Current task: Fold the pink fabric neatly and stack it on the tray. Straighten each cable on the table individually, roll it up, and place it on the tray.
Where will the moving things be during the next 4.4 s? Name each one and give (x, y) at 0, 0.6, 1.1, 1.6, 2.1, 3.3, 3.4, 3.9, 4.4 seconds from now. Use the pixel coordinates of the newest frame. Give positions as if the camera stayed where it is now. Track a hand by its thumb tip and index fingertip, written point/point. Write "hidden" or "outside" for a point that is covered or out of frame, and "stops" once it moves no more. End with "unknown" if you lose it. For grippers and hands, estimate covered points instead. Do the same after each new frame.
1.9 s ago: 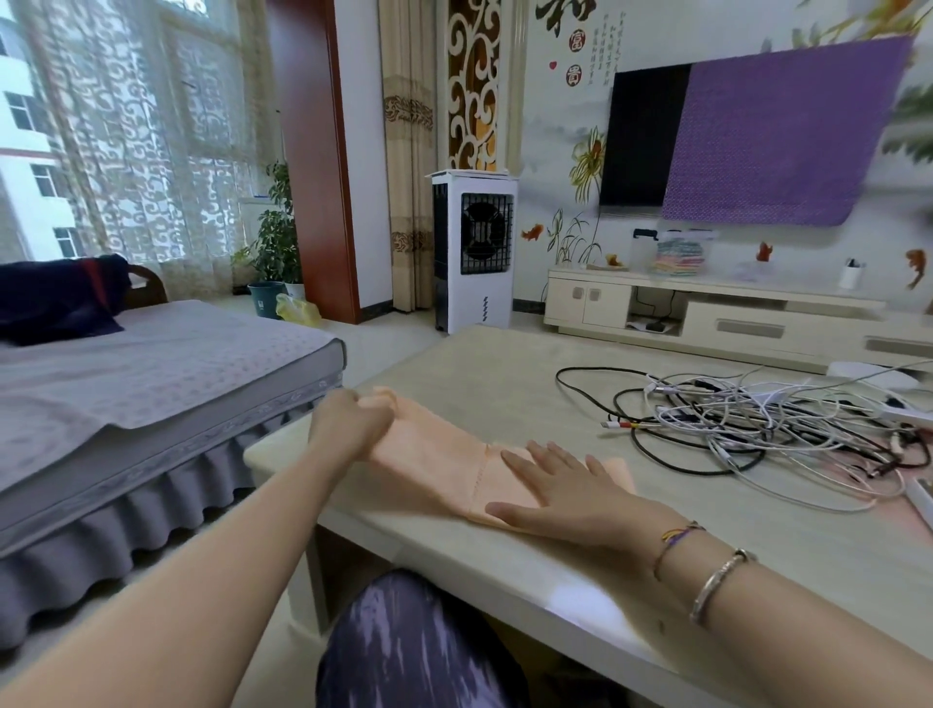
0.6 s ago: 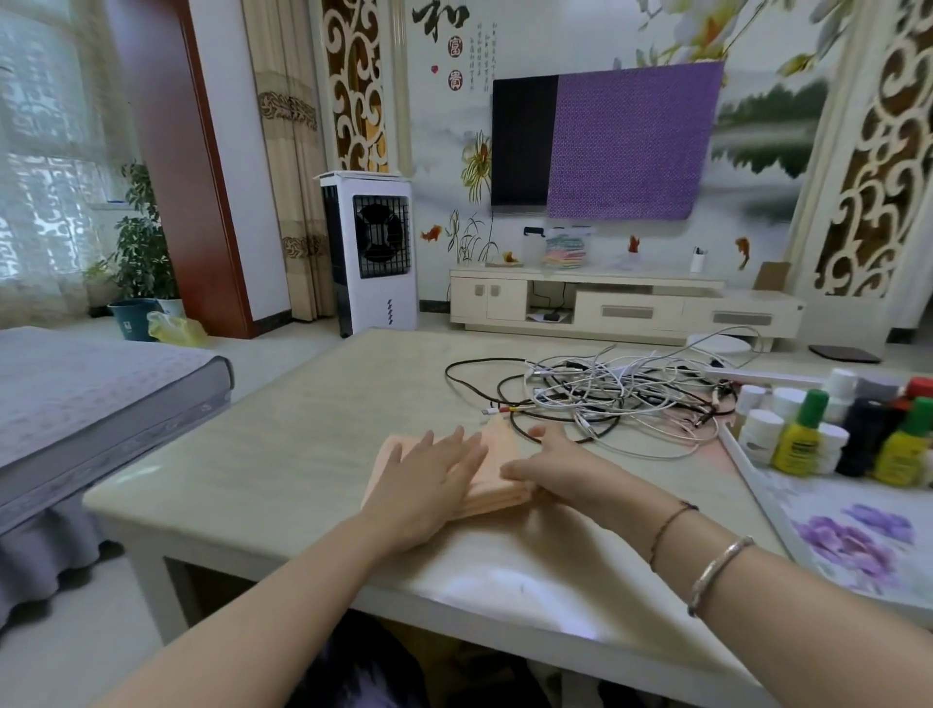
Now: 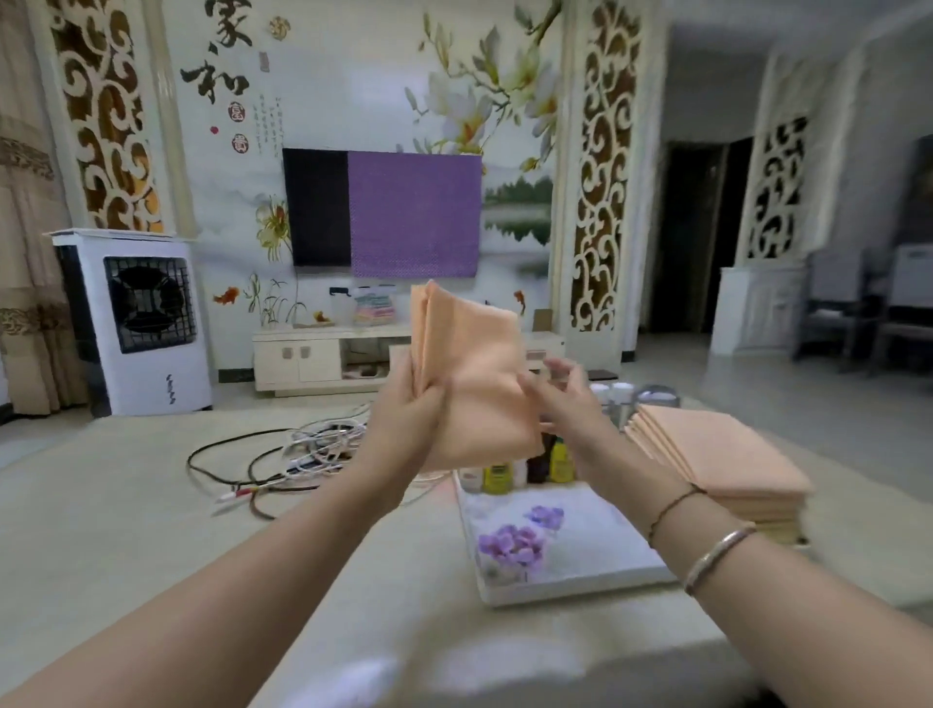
pink fabric cloth: (472, 380) (699, 456) (711, 474) (754, 445) (754, 445) hidden hidden hidden hidden
white tube light with white cord: hidden hidden hidden hidden (486, 406) (333, 377) (300, 374) (274, 431) (248, 406)
left hand: (452, 381)/(461, 349) (675, 427)/(672, 434) (637, 437)/(657, 449) (430, 436)/(447, 443) (298, 438)/(316, 443) (253, 420)/(261, 412) (217, 410)/(225, 404) (151, 400)/(165, 400) (153, 387)/(209, 403)
right hand: (519, 365)/(537, 360) (767, 433)/(758, 392) (684, 448)/(669, 431) (489, 406)/(475, 403) (421, 420)/(425, 417) (321, 356)/(304, 356) (272, 347)/(256, 343) (189, 376)/(165, 376) (196, 320)/(166, 302)

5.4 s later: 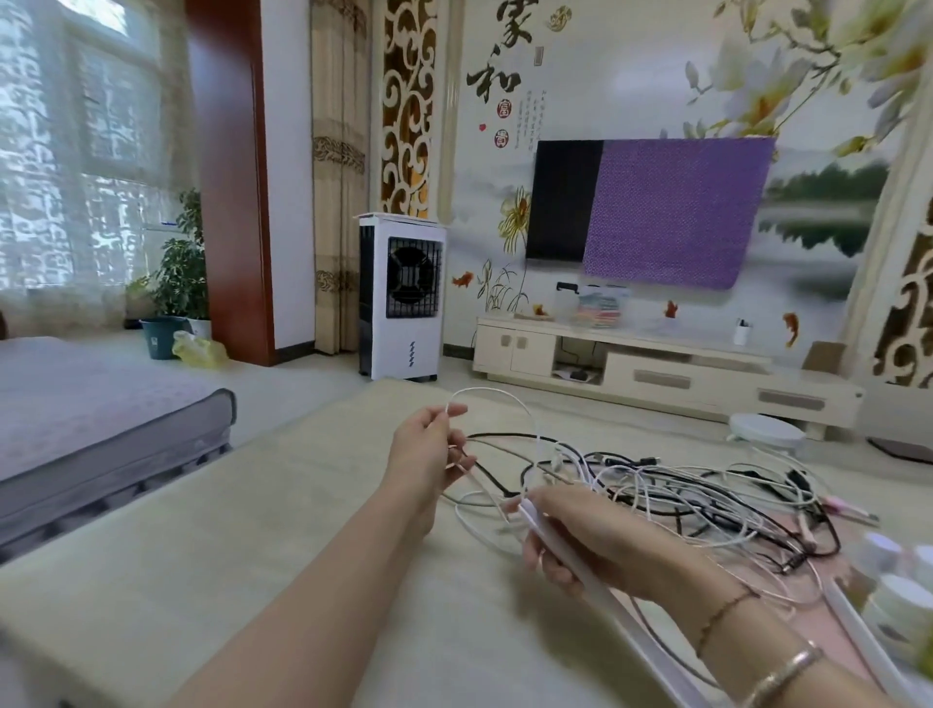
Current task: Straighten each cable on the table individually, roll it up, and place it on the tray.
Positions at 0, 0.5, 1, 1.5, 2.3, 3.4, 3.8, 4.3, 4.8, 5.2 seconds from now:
white tube light with white cord: (612, 610) (614, 657) (608, 694) (618, 706) (602, 682) (582, 682) (599, 696) outside (562, 667) outside
left hand: (443, 417)/(468, 412) (472, 403)/(456, 406) (481, 408)/(473, 398) (449, 379)/(467, 422) (485, 435)/(516, 452) (518, 441)/(538, 459) (577, 486)/(575, 477) (566, 454)/(573, 494) (461, 407)/(475, 434) (544, 458)/(547, 494)
right hand: (530, 507)/(502, 515) (531, 526)/(520, 520) (542, 525)/(538, 541) (501, 569)/(499, 551) (531, 542)/(519, 559) (603, 479)/(604, 502) (607, 457)/(588, 472) (611, 477)/(601, 473) (580, 546)/(583, 539) (580, 529)/(580, 527)

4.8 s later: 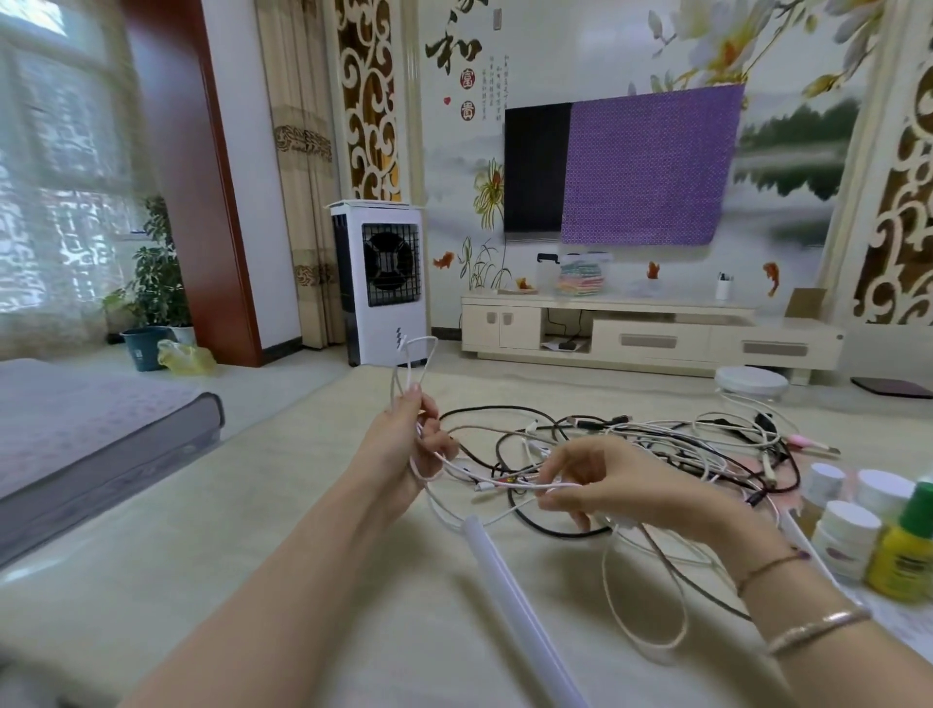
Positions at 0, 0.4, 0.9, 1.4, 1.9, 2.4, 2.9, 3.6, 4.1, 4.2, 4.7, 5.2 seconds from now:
white tube light with white cord: (525, 616) (522, 655) (519, 654) (518, 661) (517, 664) (522, 652) (513, 673) (533, 681) (526, 696) (524, 696) (516, 674) (511, 665)
left hand: (418, 384)/(432, 408) (501, 425)/(506, 459) (508, 444)/(510, 459) (551, 462)/(553, 466) (503, 423)/(511, 448) (445, 400)/(450, 418) (502, 435)/(520, 445) (537, 473)/(543, 477) (543, 501)/(507, 520) (535, 498)/(501, 518) (520, 465)/(499, 490) (505, 454)/(524, 453)
right hand: (537, 504)/(541, 497) (536, 487)/(536, 486) (545, 490)/(540, 468) (551, 429)/(550, 427) (550, 423)/(532, 434) (551, 459)/(552, 463) (527, 457)/(512, 449) (506, 488)/(497, 456) (509, 476)/(502, 444) (506, 475)/(503, 464) (566, 408)/(572, 427) (570, 412)/(572, 415)

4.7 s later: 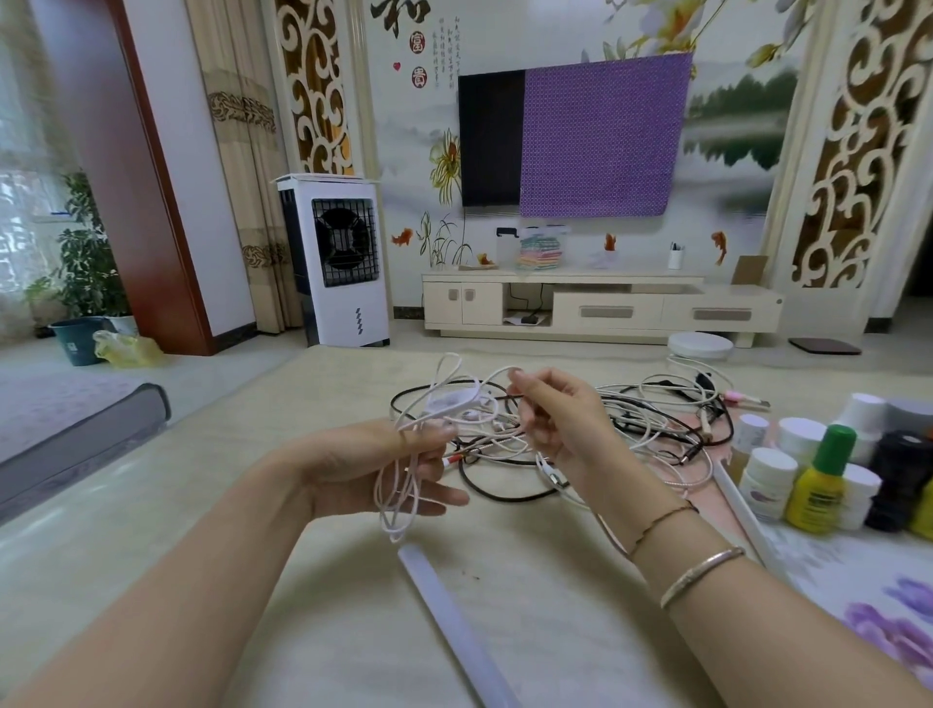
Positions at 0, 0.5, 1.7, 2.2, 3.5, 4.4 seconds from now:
white tube light with white cord: (459, 635) (456, 628) (476, 594) (443, 610) (416, 632) (429, 629)
left hand: (461, 433)/(439, 459) (449, 423)/(467, 422) (425, 357)/(445, 381) (406, 367)/(419, 383) (447, 392)/(461, 423) (480, 400)/(489, 409)
right hand: (508, 374)/(514, 393) (511, 378)/(513, 380) (470, 443)/(453, 394) (490, 443)/(486, 443) (499, 417)/(492, 433) (460, 424)/(458, 432)

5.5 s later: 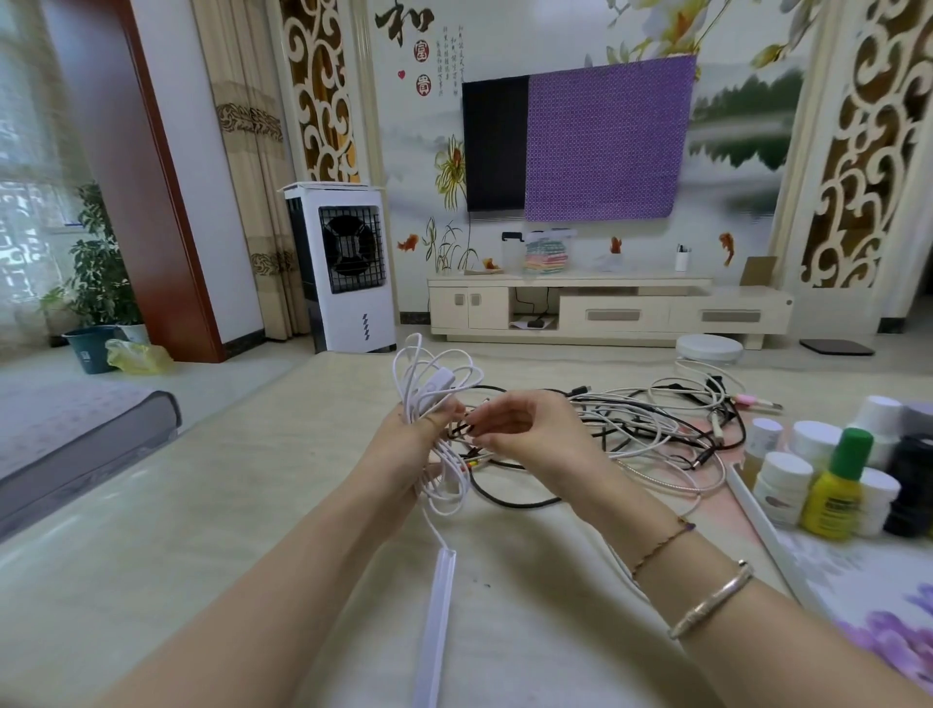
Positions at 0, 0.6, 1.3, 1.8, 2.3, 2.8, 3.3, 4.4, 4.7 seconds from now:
white tube light with white cord: (434, 635) (452, 632) (430, 614) (453, 616) (459, 618) (434, 632) (385, 635) (381, 654) (390, 660)
black elastic band: (464, 428) (485, 408) (464, 390) (490, 387) (488, 389) (510, 380) (507, 430) (466, 443) (480, 440)
left hand: (461, 399)/(468, 391) (481, 403)/(496, 410) (435, 391)/(440, 397) (468, 399)/(477, 398) (451, 403)/(457, 406) (454, 415)/(464, 414) (490, 457)/(478, 469) (464, 451)/(484, 445) (477, 486)/(467, 462)
right hand: (481, 446)/(468, 425) (487, 402)/(491, 397) (511, 386)/(511, 395) (499, 352)/(477, 367) (488, 366)/(451, 385) (502, 359)/(482, 388) (492, 382)/(484, 407) (479, 445)/(480, 443) (485, 442)/(494, 417)

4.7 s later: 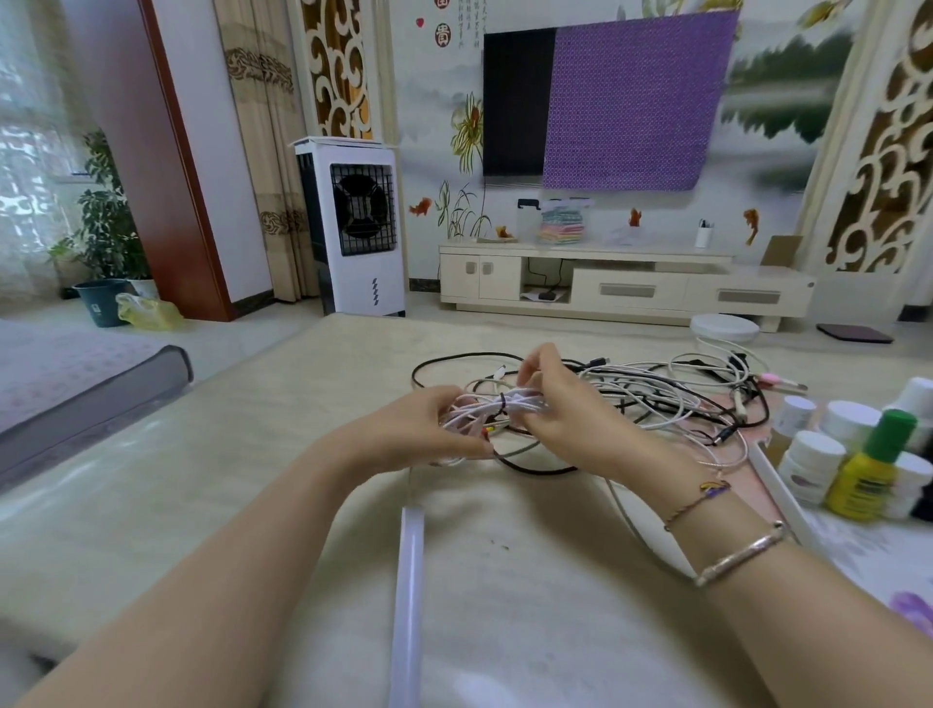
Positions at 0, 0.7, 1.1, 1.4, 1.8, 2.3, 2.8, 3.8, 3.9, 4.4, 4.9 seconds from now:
white tube light with white cord: (407, 613) (406, 680) (478, 640) (642, 645) (801, 656) (923, 378) outside outside outside outside outside
black elastic band: (501, 404) (399, 353) (384, 290) hidden hidden hidden hidden hidden hidden hidden hidden
left hand: (497, 451)/(487, 426) (408, 357)/(408, 372) (398, 293)/(395, 310) (442, 201)/(443, 238) (545, 73)/(534, 135) (466, 353)/(469, 381) (718, 416)/(708, 431) outside outside outside outside
right hand: (506, 407)/(517, 382) (357, 527)/(395, 562) (382, 463)/(393, 492) (455, 394)/(459, 431) (579, 304)/(533, 352) (569, 421)/(553, 400) (882, 487)/(814, 480) outside outside outside outside

